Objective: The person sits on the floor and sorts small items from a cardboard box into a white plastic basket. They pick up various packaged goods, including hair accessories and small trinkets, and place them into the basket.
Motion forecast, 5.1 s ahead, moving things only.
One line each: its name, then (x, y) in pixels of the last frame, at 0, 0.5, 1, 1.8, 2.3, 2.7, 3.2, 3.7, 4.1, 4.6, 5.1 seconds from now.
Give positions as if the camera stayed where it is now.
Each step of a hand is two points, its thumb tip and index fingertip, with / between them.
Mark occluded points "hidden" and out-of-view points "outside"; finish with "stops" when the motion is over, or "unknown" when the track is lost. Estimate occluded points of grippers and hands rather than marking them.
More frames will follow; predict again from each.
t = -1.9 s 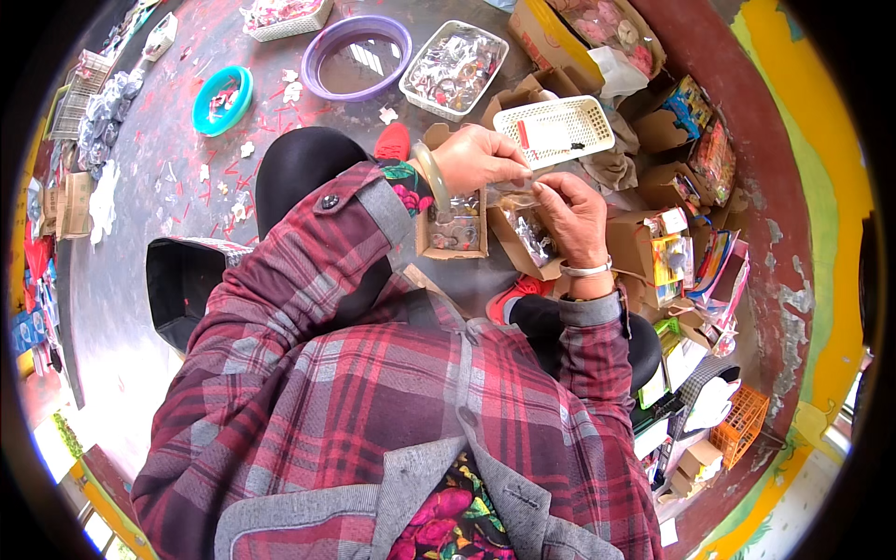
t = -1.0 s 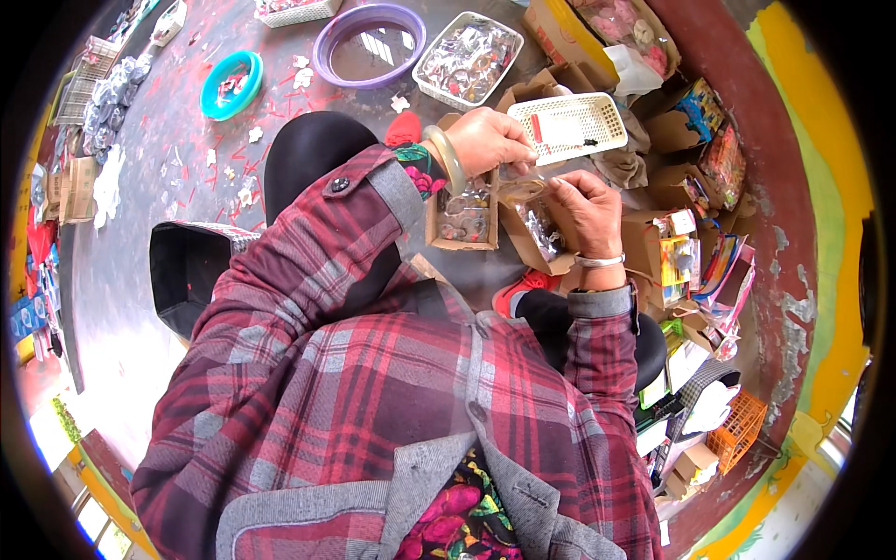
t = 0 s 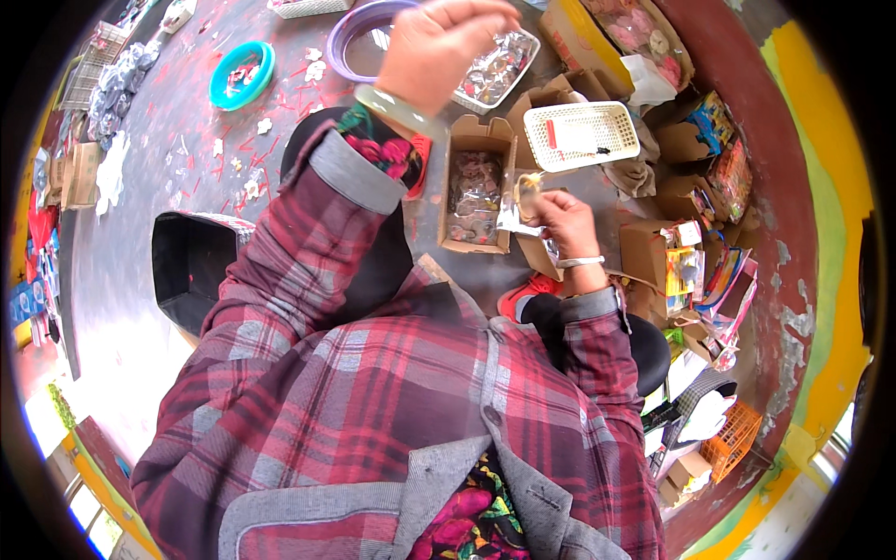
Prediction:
clear packet with tan hair tie: (524, 200) (473, 189) hidden hidden hidden hidden hidden hidden hidden hidden hidden
clear packet with mauve hair tie: hidden hidden hidden (545, 224) (565, 223) (477, 177) (476, 180) hidden hidden hidden hidden
shiny packet with dark hair accessory: hidden hidden hidden hidden hidden hidden hidden (544, 225) (540, 226) (556, 239) (513, 205)
left hand: (498, 22)/(515, 16) (478, 31)/(490, 29) (508, 57)/(519, 55) (520, 76)/(530, 75) (525, 76)/(533, 74) (518, 78)/(526, 75) (522, 80)/(530, 76) (522, 84)/(529, 82) (525, 91)/(532, 89) (532, 90)/(540, 88) (525, 86)/(531, 80)
right hand: (538, 198)/(534, 201) (484, 184)/(485, 182) (606, 199)/(601, 198) (547, 240)/(545, 232) (580, 205)/(585, 202) (497, 177)/(504, 176) (566, 177)/(562, 182) (555, 247)/(561, 235) (555, 245)/(562, 235) (573, 224)/(575, 223) (524, 211)/(525, 213)

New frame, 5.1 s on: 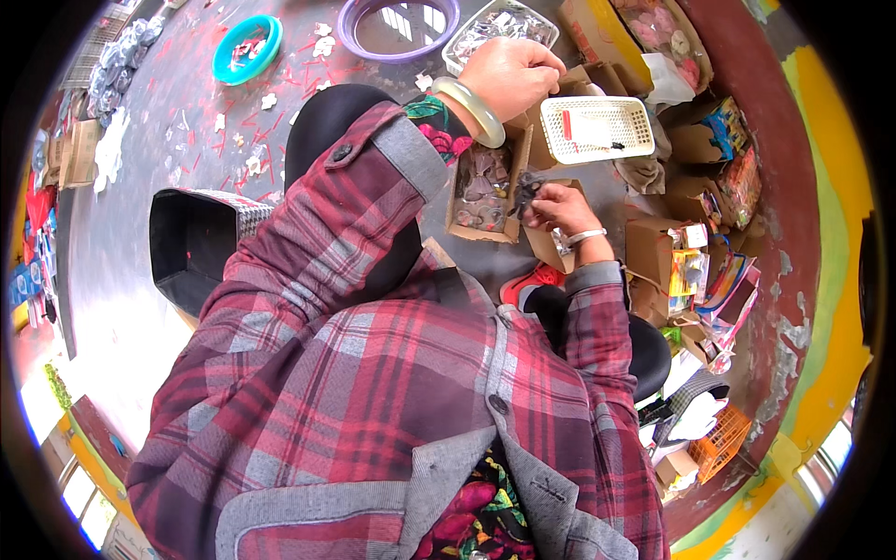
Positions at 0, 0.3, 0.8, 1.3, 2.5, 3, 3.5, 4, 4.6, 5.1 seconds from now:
shiny packet with dark hair accessory: (526, 195) (475, 208) (485, 194) (485, 194) hidden hidden hidden hidden hidden hidden
clear packet with brown hair accessory: hidden hidden hidden (546, 211) (493, 202) (488, 209) (488, 209) hidden hidden hidden
left hand: (552, 77)/(557, 71) (552, 75)/(558, 71) (554, 80)/(559, 75) (555, 87)/(562, 86) (555, 83)/(560, 77) (557, 87)/(560, 81) (558, 90)/(562, 86) stops
right hand: (536, 201)/(536, 204) (488, 206)/(489, 208) (602, 196)/(598, 198) (552, 225)/(546, 204) (503, 198)/(511, 202) (544, 176)/(546, 180) (558, 217)/(561, 202) (547, 221)/(551, 209) (545, 223)/(555, 220) (571, 219)/(571, 215)

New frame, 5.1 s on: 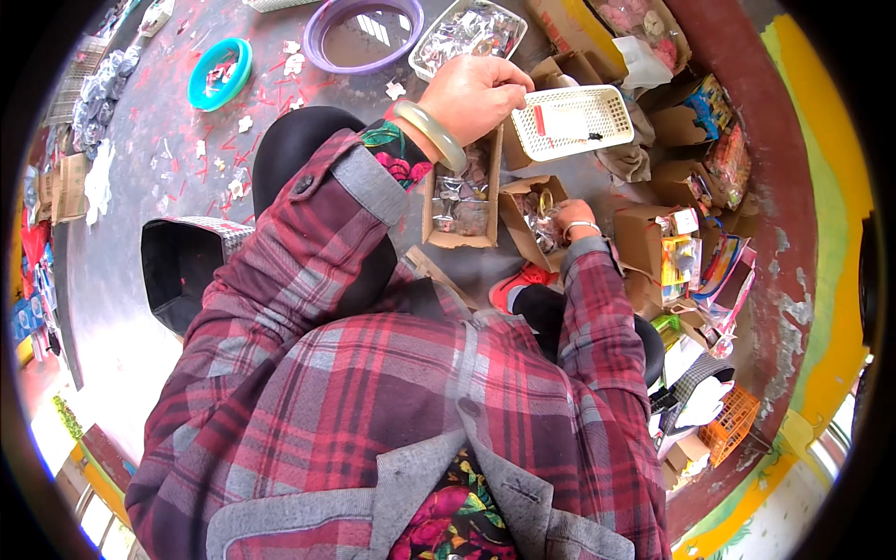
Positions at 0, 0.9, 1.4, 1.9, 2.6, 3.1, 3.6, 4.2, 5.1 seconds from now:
clear packet with yellow hair tie: (543, 204) (541, 107) (507, 41) (505, 57) (518, 126) (469, 171) (474, 162) stops
clear packet with pale hair tie: (543, 227) (555, 162) (455, 210) (453, 190) (452, 202) hidden hidden hidden hidden
left hand: (519, 93)/(525, 89) (535, 111)/(533, 104) (489, 43)/(497, 39) (492, 59)/(494, 53) (506, 102)/(495, 73) (495, 75)/(501, 70) (503, 73)/(513, 73) (512, 88)/(521, 88) (518, 98)/(531, 103)
right hand: (555, 216)/(555, 211) (576, 167)/(572, 160) (474, 208)/(477, 215) (463, 192)/(453, 202) (528, 143)/(525, 138) (480, 179)/(470, 184) (574, 160)/(565, 156) (544, 232)/(544, 215) (578, 216)/(584, 210)

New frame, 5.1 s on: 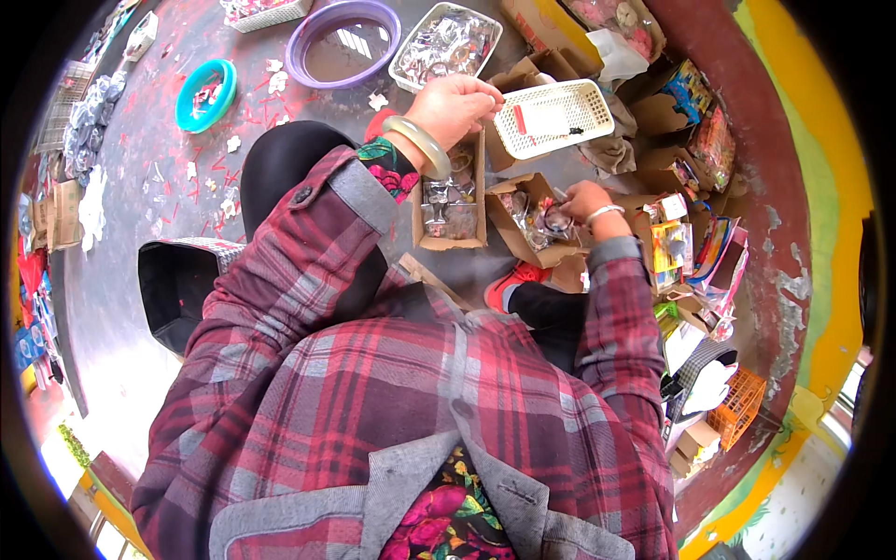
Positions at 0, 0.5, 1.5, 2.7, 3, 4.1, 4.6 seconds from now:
clear packet with dark hair tie and pale bead: (552, 224) (536, 181) (448, 200) (441, 205) hidden hidden hidden
clear packet with pale pink ornament hair tie: (547, 224) (518, 179) (511, 93) (503, 151) (451, 203) stops
clear packet with red and yellow hair tie: (545, 220) (525, 167) (472, 84) (467, 63) (456, 55) (503, 130) (477, 168)
left hand: (491, 97)/(504, 102) (536, 146)/(549, 159) (481, 71)/(493, 66) (470, 67)/(478, 60) (456, 56)/(464, 51) (500, 127)/(512, 121) (443, 51)/(453, 43)
right hand: (563, 209)/(569, 204) (564, 164)/(555, 163) (475, 204)/(477, 198) (527, 151)/(523, 148) (464, 200)/(461, 202) (545, 142)/(538, 134) (507, 174)/(505, 174)

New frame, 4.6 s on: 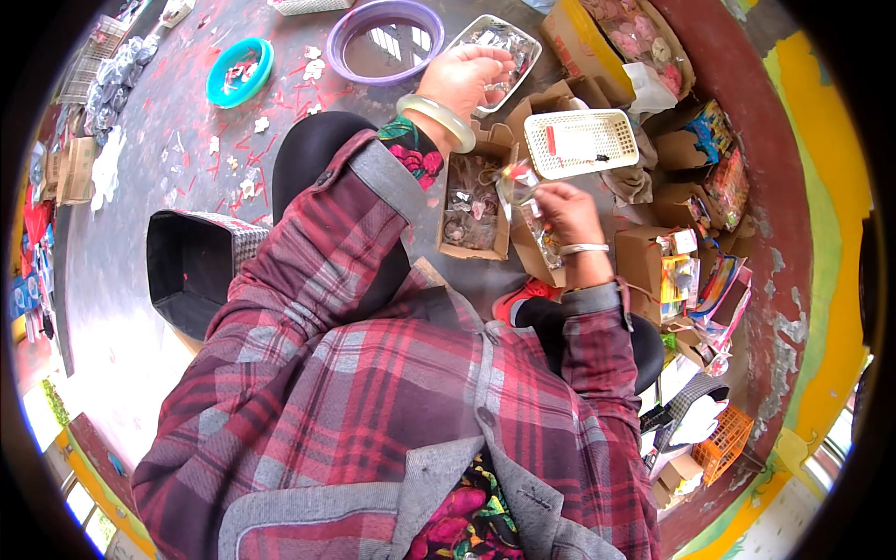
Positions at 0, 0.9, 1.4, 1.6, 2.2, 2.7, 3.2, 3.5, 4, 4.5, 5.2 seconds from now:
small open cardboard box: (547, 239) (547, 239) (547, 239) (556, 236) stops
clear packet with red and yellow hair tie: (518, 183) (473, 179) hidden hidden hidden hidden hidden hidden hidden hidden hidden
clear packet with thin black hair tie: hidden hidden hidden hidden hidden hidden (542, 227) (556, 232) (592, 155) (530, 177) (475, 213)
clear packet with bright pink hair ties: hidden hidden hidden hidden hidden hidden (534, 226) (544, 227) (561, 178) (532, 102) (545, 140)
left hand: (503, 66)/(511, 60) (509, 78)/(521, 74) (520, 90)/(532, 86) (523, 94)/(536, 91) (526, 99)/(539, 98) (520, 106)/(532, 104) (527, 106)/(538, 106) (529, 113)/(537, 115) (560, 170)/(559, 167) (520, 96)/(527, 91) (536, 131)/(540, 128)
right hand: (539, 192)/(537, 193) (575, 185)/(569, 185) (526, 253)/(538, 249) (537, 254)/(541, 255) (556, 247)/(556, 247) (539, 236)/(547, 226) (547, 230)/(548, 232) (565, 232)/(569, 236) (581, 191)/(584, 196) (545, 203)/(550, 205) (603, 152)/(578, 152)

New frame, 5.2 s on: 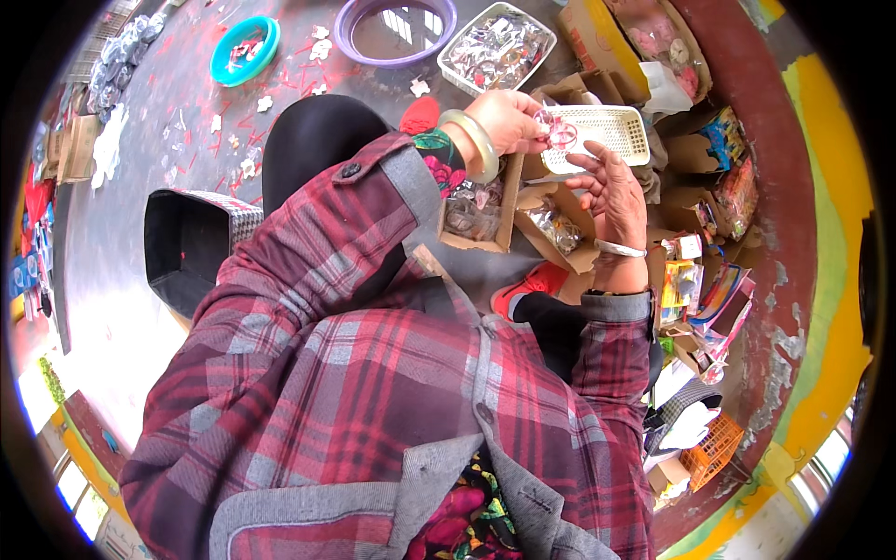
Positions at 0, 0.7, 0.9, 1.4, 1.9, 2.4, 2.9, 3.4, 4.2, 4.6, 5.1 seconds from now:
clear packet with bright pink hair ties: (556, 133) (569, 152) (579, 160) (591, 153) (568, 149) (566, 149) (563, 153) (490, 197) (495, 186) stops
left hand: (546, 123)/(551, 120) (558, 130)/(561, 135) (563, 137)/(560, 146) (566, 135)/(565, 146) (565, 122)/(567, 134) (563, 120)/(565, 133) (533, 77)/(542, 90) (533, 74)/(547, 88) (540, 83)/(551, 98) (540, 90)/(550, 108) (547, 99)/(556, 119)
right hand: (616, 150)/(589, 148) (596, 165)/(590, 161) (608, 161)/(597, 159) (627, 160)/(614, 157) (627, 161)/(609, 157) (609, 165)/(600, 161) (587, 170)/(580, 168) (505, 192)/(500, 194) (600, 203)/(595, 203) (566, 228)/(564, 224) (551, 231)/(549, 222)

